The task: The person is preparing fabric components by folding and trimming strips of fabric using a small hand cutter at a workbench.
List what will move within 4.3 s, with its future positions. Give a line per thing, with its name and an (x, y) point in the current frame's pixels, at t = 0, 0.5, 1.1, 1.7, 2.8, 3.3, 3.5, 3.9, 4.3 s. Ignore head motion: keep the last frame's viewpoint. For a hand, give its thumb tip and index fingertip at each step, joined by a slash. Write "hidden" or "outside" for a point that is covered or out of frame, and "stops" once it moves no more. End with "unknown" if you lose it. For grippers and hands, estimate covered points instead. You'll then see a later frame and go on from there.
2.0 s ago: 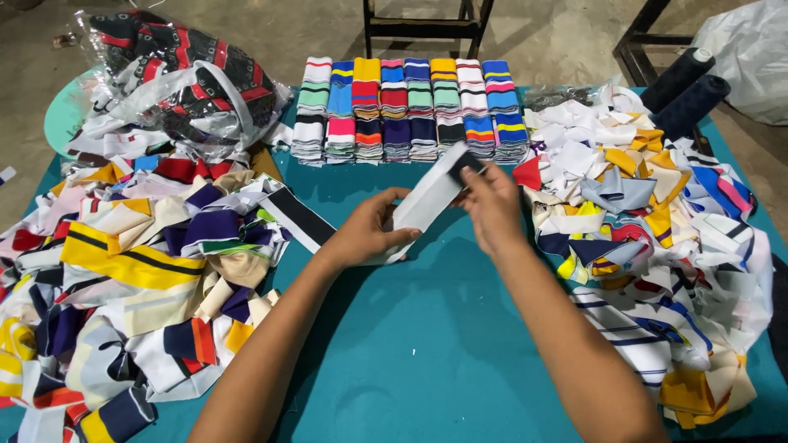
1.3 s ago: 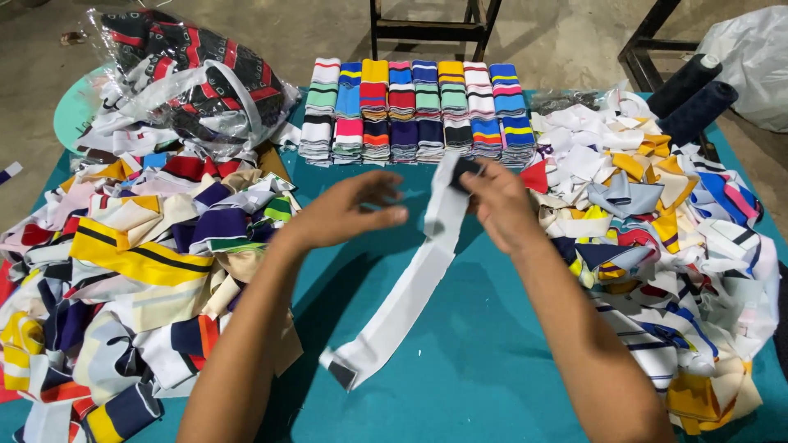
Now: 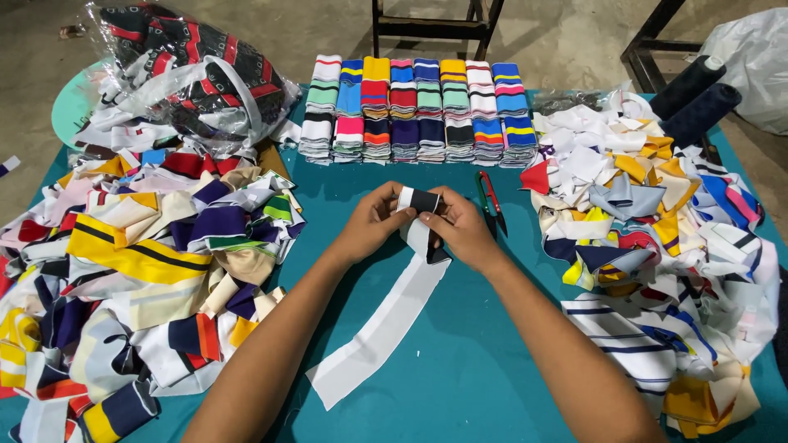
left hand: (414, 209)/(416, 204) (418, 217)/(419, 207) (416, 207)/(415, 188) (412, 199)/(423, 203) (409, 199)/(418, 200) (411, 198)/(419, 199) (415, 203)/(421, 203) (404, 194)/(417, 200) (392, 189)/(404, 195)
right hand: (421, 216)/(417, 203) (436, 211)/(423, 204) (426, 206)/(422, 202) (426, 200)/(420, 194) (437, 208)/(424, 199) (426, 204)/(421, 200) (428, 201)/(424, 192) (421, 206)/(416, 199) (406, 216)/(398, 214)

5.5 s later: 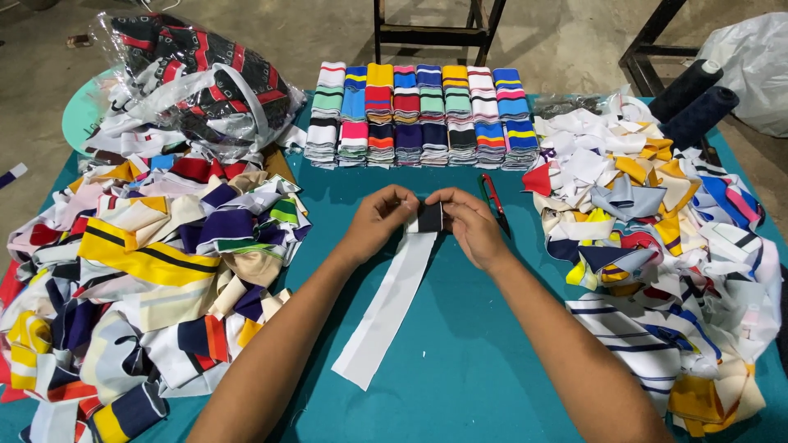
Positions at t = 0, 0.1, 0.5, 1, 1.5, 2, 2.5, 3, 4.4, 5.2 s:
black and white fabric strip: (410, 261) (410, 260) (409, 255) (416, 244) (436, 233) (422, 248) (419, 244) (421, 252) (425, 240) (424, 247)
left hand: (409, 206)/(420, 204) (417, 212)/(420, 202) (418, 204)/(421, 204) (435, 229)/(426, 209) (410, 283)/(426, 283) (432, 213)/(424, 214) (422, 207)/(418, 205) (419, 216)/(420, 204) stops
right hand: (446, 205)/(429, 195) (443, 203)/(429, 191) (430, 206)/(424, 206) (451, 195)/(446, 190) (459, 191)/(454, 184) (432, 208)/(425, 203) (424, 209)/(419, 202) (434, 205)/(424, 194) (429, 211)/(419, 200) (435, 211)/(423, 200)

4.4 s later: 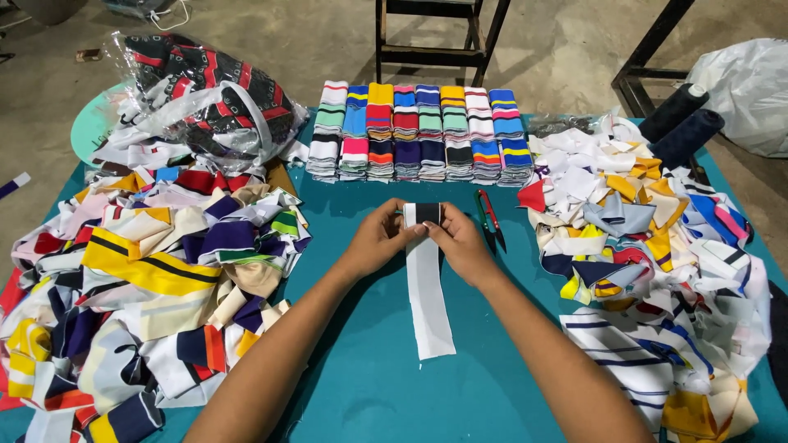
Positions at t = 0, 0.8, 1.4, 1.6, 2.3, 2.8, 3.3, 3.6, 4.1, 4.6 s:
black and white fabric strip: (424, 252) (422, 259) (420, 257) (418, 256) (419, 245) (423, 247) (419, 247) (418, 240) stops
left hand: (425, 228)/(419, 218) (419, 230)/(421, 219) (416, 215)/(416, 223) (417, 217)/(415, 223) (420, 227)/(418, 217) (406, 227)/(419, 217) (414, 225)/(416, 208) (416, 220)/(418, 219) (404, 228)/(421, 216) (415, 224)/(413, 202)

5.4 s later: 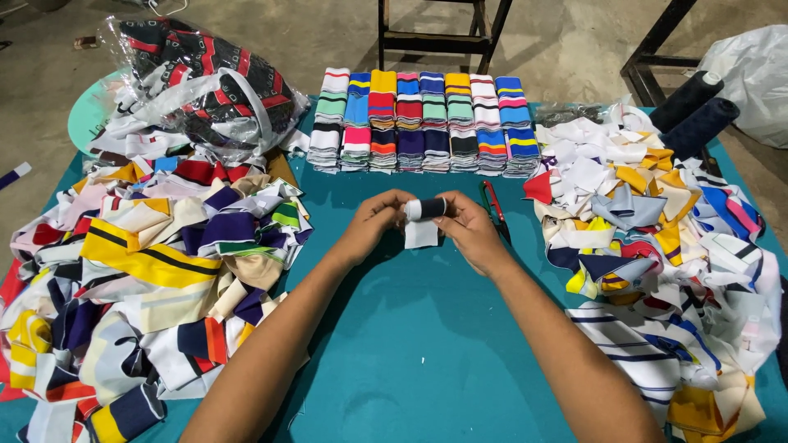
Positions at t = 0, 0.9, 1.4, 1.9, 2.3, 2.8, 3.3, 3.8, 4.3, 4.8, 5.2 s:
black and white fabric strip: (424, 217) (416, 216) (417, 213) (427, 215) (425, 210) (424, 209) (424, 210) (426, 147) (373, 136) (366, 138) (366, 141)
left hand: (403, 211)/(419, 206) (419, 212)/(420, 207) (419, 210)/(419, 210) (420, 217)/(421, 208) (416, 214)/(416, 206) (416, 212)/(416, 205) (417, 213)/(415, 208) (433, 237)/(427, 232) (430, 236)/(426, 233) (383, 186)/(381, 176) (353, 167)/(363, 150)
right hand: (434, 216)/(429, 204) (422, 223)/(420, 211) (422, 222)/(422, 215) (433, 217)/(431, 211) (430, 214)/(426, 210) (433, 213)/(429, 206) (440, 212)/(432, 207) (442, 153)/(441, 149) (392, 140)/(386, 137) (379, 148)/(367, 132) (383, 150)/(368, 136)

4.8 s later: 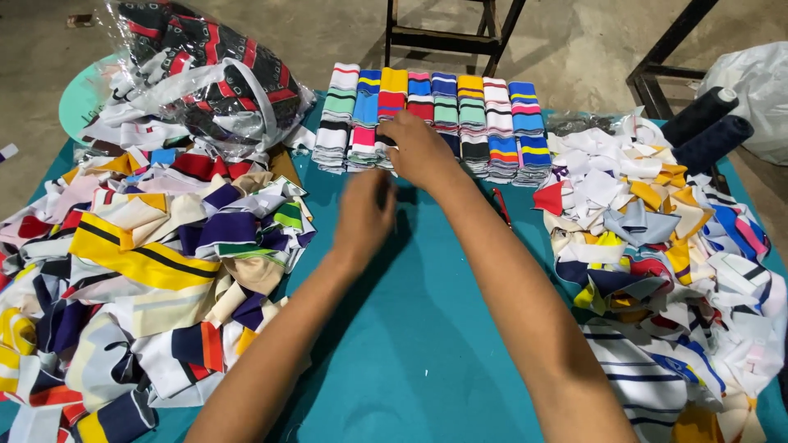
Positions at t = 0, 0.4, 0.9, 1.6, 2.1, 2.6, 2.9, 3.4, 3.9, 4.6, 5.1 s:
navy and pale blue fabric strip: (613, 276) (613, 276) (613, 276) (613, 276) (613, 276) (613, 276) (613, 276) (613, 276) (613, 276) (633, 261) (651, 248)
left hand: (394, 190)/(393, 180) (362, 168)/(373, 150) (355, 161)/(364, 145) (340, 148)/(346, 137) (351, 157)/(362, 138) (360, 161)/(358, 145) (368, 164)/(371, 128) (545, 384)/(578, 354) outside/(602, 435) (439, 236)/(420, 241) (443, 238)/(423, 241)
right hand: (393, 150)/(381, 133) (396, 152)/(380, 137) (393, 152)/(381, 139) (398, 152)/(382, 152) (398, 154)/(371, 143) (395, 158)/(372, 148) (402, 156)/(381, 135) (455, 154)/(452, 145) (446, 153)/(435, 149) (497, 211)/(504, 206) (667, 242)/(657, 247)

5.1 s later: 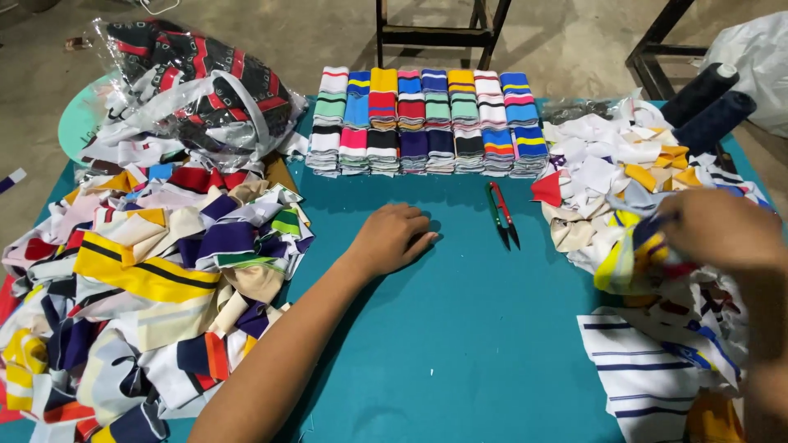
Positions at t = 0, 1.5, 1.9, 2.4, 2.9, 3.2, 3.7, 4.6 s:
navy and pale blue fabric strip: (653, 234) (592, 113) (461, 279) (462, 267) (430, 291) stops
yellow fabric strip with purple stripes: hidden (522, 252) (522, 252) (522, 252) (519, 250) (512, 257) (461, 274) (424, 240)
left hand: (438, 237)/(418, 241) (436, 240)/(415, 242) (435, 239)/(416, 241) (434, 239)/(415, 242) (436, 240)/(417, 241) (434, 238)/(416, 241) (477, 254)/(482, 247) (453, 284)/(460, 185)
right hand: (668, 226)/(659, 232) (666, 93)/(632, 97) (554, 275)/(533, 233) (549, 225)/(550, 222) (523, 270)/(531, 249) (530, 249)/(534, 256) (489, 232)/(489, 250) (462, 226)/(443, 214)

